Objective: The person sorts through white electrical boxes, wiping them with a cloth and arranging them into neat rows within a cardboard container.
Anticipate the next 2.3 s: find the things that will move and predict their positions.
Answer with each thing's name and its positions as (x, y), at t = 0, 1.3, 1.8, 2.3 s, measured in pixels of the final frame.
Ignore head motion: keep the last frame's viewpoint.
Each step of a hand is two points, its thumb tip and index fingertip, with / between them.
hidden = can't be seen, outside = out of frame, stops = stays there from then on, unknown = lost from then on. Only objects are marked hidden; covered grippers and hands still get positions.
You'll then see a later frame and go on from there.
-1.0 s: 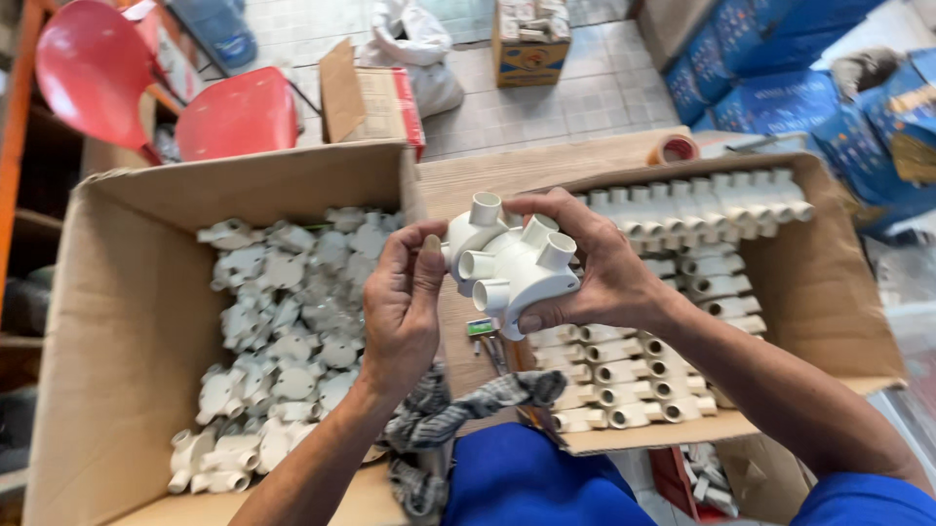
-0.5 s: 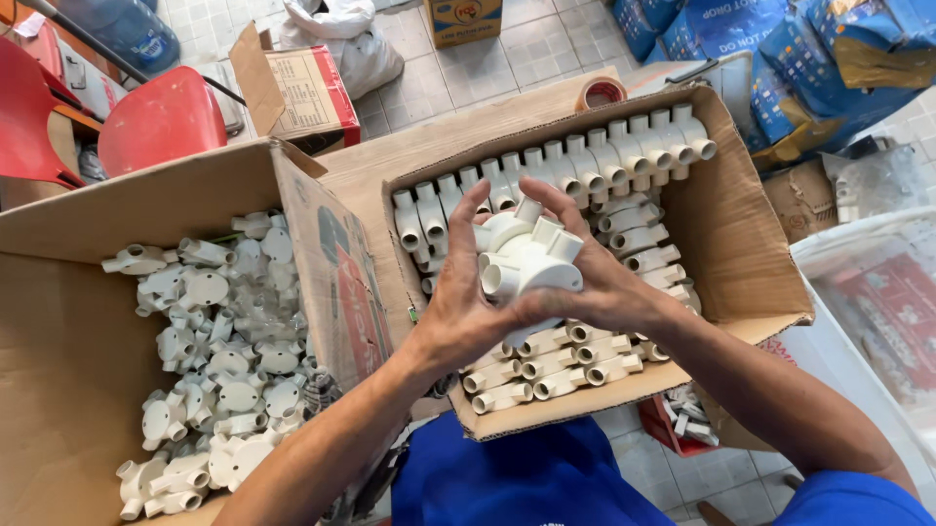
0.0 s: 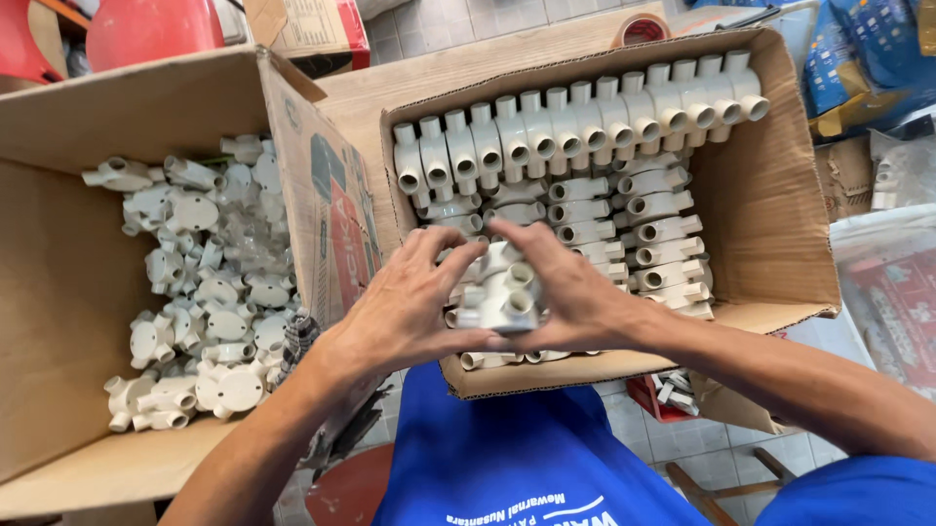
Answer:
bunch of white electrical junction boxes: (499, 289) (511, 339) stops
left hand: (507, 353)/(491, 255) (493, 364)/(487, 328) (504, 361)/(507, 300) (494, 381)/(497, 316)
right hand: (502, 354)/(490, 227) (545, 376)/(495, 295) (541, 366)/(499, 289) (550, 352)/(511, 285)

